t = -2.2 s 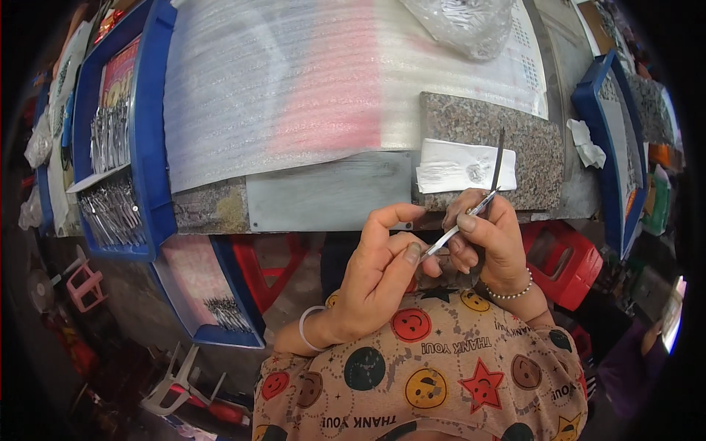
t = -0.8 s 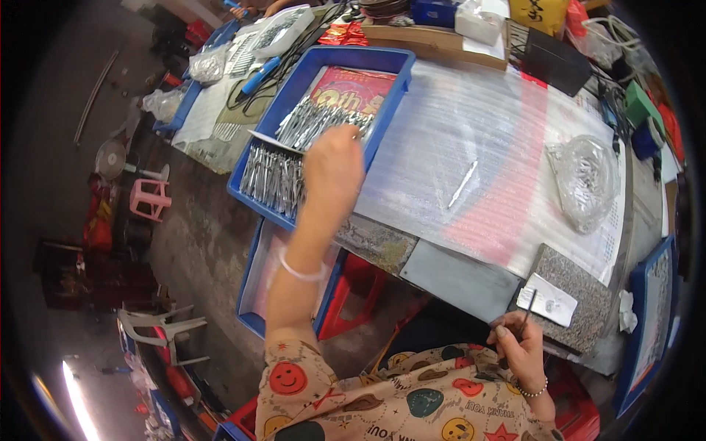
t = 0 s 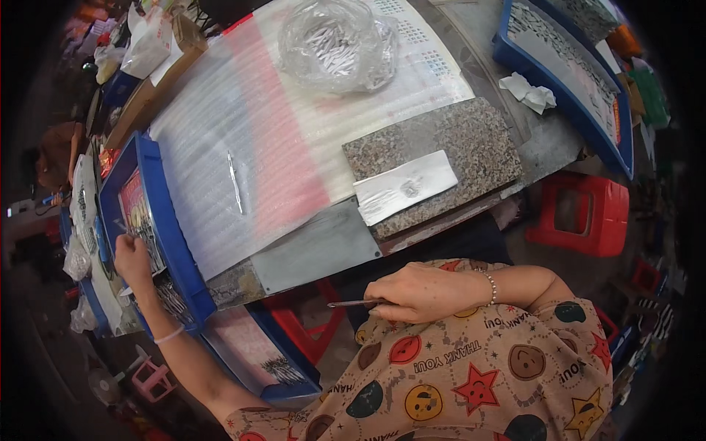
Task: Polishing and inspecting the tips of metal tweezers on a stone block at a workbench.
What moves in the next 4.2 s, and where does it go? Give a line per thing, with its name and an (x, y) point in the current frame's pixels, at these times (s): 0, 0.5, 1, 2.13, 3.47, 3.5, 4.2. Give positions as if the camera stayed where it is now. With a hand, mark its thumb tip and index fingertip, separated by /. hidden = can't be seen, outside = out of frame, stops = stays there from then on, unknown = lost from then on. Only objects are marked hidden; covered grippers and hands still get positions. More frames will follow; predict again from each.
dark-handled screwdriver: (375, 302) (396, 285) (478, 144) (322, 55) (446, 231) (447, 231) (457, 234)
slim metal tweezer piece: (124, 227) (272, 275) (328, 308) (358, 321) (419, 296) (420, 296) (427, 297)
small white strip: hidden hidden hidden hidden (413, 263) (414, 263) (432, 258)
left hand: (135, 239)/(130, 243) (249, 295)/(244, 293) (301, 318)/(306, 302) (342, 319)/(344, 308) (411, 284)/(417, 278) stops
right hand: (379, 316)/(380, 305) (397, 300)/(393, 288) (444, 160)/(441, 150) (343, 54)/(342, 53) (419, 265)/(402, 249) (420, 265)/(403, 250) (430, 267)/(431, 261)

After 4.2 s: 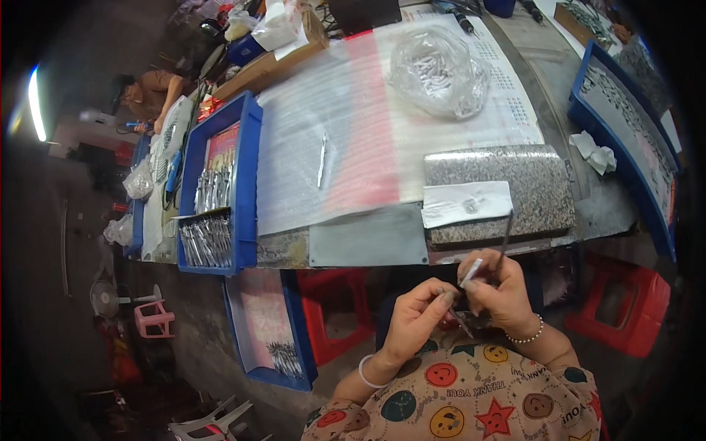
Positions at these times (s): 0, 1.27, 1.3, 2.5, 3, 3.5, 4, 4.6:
dark-handled screwdriver: (500, 256) (465, 332) (465, 331) (510, 188) (494, 195) (495, 210) (465, 182) (532, 168)
slim metal tweezer piece: (455, 315) (437, 290) (437, 289) (447, 188) (446, 189) (432, 192) (439, 189) (450, 185)
small white strip: (471, 272) (438, 292) (438, 292) hidden hidden hidden hidden hidden
left hand: (446, 295)/(455, 293) (426, 282)/(441, 276) (426, 282)/(441, 277) (440, 201)/(440, 195) (442, 208)/(442, 198) (429, 212)/(427, 203) stops
right hand: (467, 281)/(469, 276) (460, 315)/(448, 294) (460, 316)/(447, 295) (500, 182)/(487, 174) (461, 186)/(467, 191) (441, 200)/(451, 194) (462, 188)/(444, 178) (555, 151)/(508, 160)

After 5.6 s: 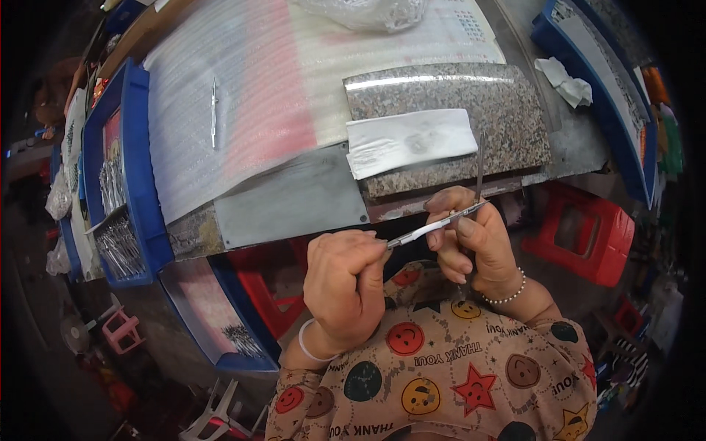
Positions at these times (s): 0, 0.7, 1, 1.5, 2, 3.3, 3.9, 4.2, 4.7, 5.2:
dark-handled screwdriver: (478, 201) (469, 203) (456, 208) (443, 249) (504, 139) (440, 125) (477, 95) (455, 116) (463, 121) (493, 118)
slim metal tweezer piece: (435, 225) (429, 235) (417, 244) (195, 107) (209, 118) stops
small white strip: (422, 230) (416, 243) (406, 254) hidden hidden hidden hidden hidden hidden hidden
folded white cloth pad: (411, 142) (411, 142) (411, 142) (411, 142) (411, 142) (415, 138) (418, 136) (415, 137) (425, 134) (437, 116)
left hand: (381, 249)/(377, 247) (398, 258)/(401, 243) (390, 266)/(399, 254) (185, 136)/(188, 133) (303, 178)/(300, 148) (392, 174)/(374, 135) (395, 172)/(378, 134) (392, 170)/(376, 135) (377, 147)/(370, 111) (429, 189)/(432, 159)
right hand: (457, 217)/(436, 206) (430, 233)/(422, 229) (417, 243)/(414, 238) (408, 267)/(397, 262) (470, 157)/(464, 143) (440, 147)/(443, 124) (463, 124)/(462, 110) (450, 147)/(452, 126) (469, 137)/(465, 118) (482, 128)/(472, 108)

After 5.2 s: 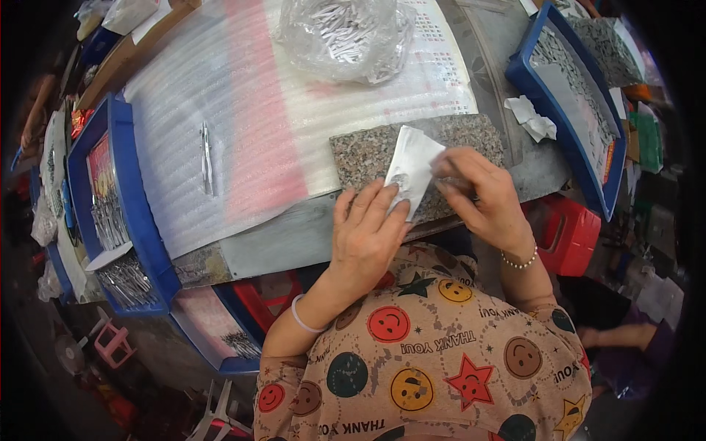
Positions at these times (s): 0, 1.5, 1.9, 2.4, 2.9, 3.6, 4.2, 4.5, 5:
dark-handled screwdriver: (458, 179) (429, 220) (411, 221) (389, 249) (407, 243) (324, 31) (338, 12) (408, 96) (413, 215)
slim metal tweezer piece: hidden hidden hidden hidden (105, 209) (270, 311) (278, 281) (307, 264) (364, 264)
small white strip: hidden hidden hidden hidden hidden hidden hidden (370, 147) (378, 246)
folded white cloth pad: (411, 171) (406, 190) stops
right hand: (448, 186)/(441, 171) (405, 232)/(404, 221) (390, 237)/(392, 227) (385, 261)/(380, 248) (407, 253)/(406, 239) (349, 40)/(338, 36) (370, 19)/(366, 17) (397, 157)/(397, 145) (397, 253)/(397, 250)

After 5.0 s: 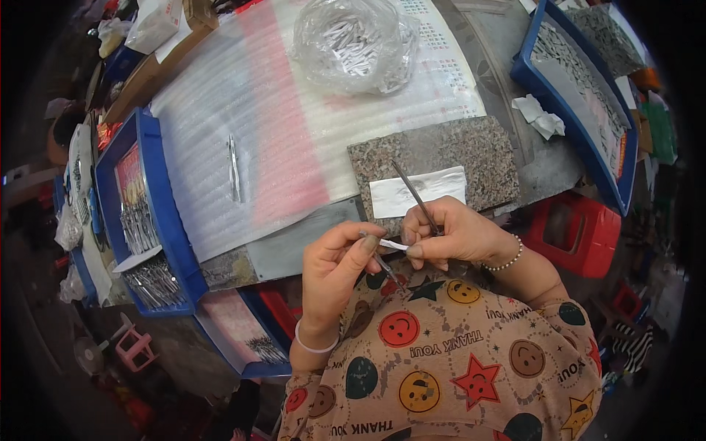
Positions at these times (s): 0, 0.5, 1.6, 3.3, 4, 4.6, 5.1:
dark-handled screwdriver: (426, 215) (441, 212) (421, 262) hidden (435, 270) (421, 294) (442, 271)
slim metal tweezer piece: (381, 262) (379, 267) (384, 252) hidden (399, 248) (390, 243) (410, 232)
small white strip: (394, 245) (387, 247) (379, 246) hidden (394, 244) (387, 241) (410, 231)
left hand: (368, 240)/(377, 231) (361, 236)/(369, 232) (353, 234)/(370, 226) (362, 218)/(369, 211) (372, 235)/(390, 229) (368, 235)/(383, 229) (397, 234)/(401, 226)
right hand: (412, 252)/(412, 249) (411, 239)/(407, 232) (409, 269)/(395, 250) (421, 262)/(416, 253) (422, 256)/(415, 247) (416, 263)/(410, 249) (440, 241)/(431, 224)

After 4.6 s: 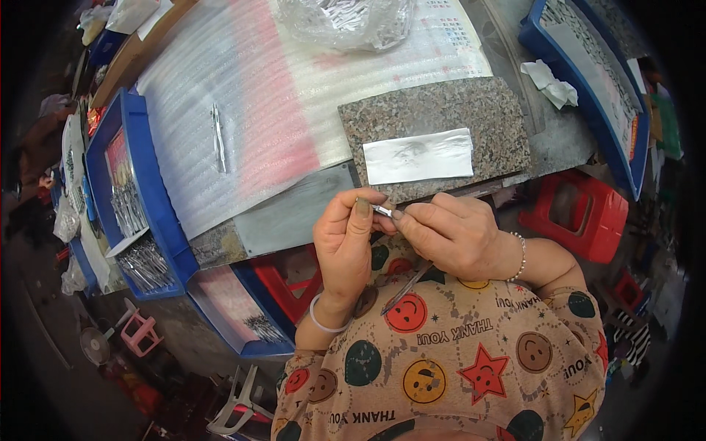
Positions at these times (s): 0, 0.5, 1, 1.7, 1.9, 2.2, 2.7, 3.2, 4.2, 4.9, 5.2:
dark-handled screwdriver: (421, 271) (445, 246) (494, 178) (468, 178) (434, 201) (438, 162) (436, 162) (486, 167) (529, 177) (527, 190) (514, 204)
slim metal tweezer piece: (386, 213) (408, 201) (418, 170) (404, 172) (387, 175) (390, 172) (387, 172) (411, 169) (418, 166) stops
small white strip: (383, 211) (408, 200) hidden hidden hidden hidden hidden hidden hidden hidden hidden
left hand: (361, 203)/(379, 197) (395, 203)/(398, 194) (393, 178)/(393, 168) (374, 182)/(372, 173) (375, 183)/(372, 174) (374, 179)/(373, 169) (374, 178)/(374, 170) (374, 178)/(373, 171) stops
right hand: (416, 236)/(409, 220) (443, 212)/(432, 191) (472, 173)/(454, 157) (424, 187)/(427, 170) (402, 200)/(407, 184) (399, 170)/(401, 162) (388, 166)/(393, 165) (470, 154)/(436, 147) (550, 174)/(490, 143) (522, 175)/(479, 177) (506, 195)/(467, 203)

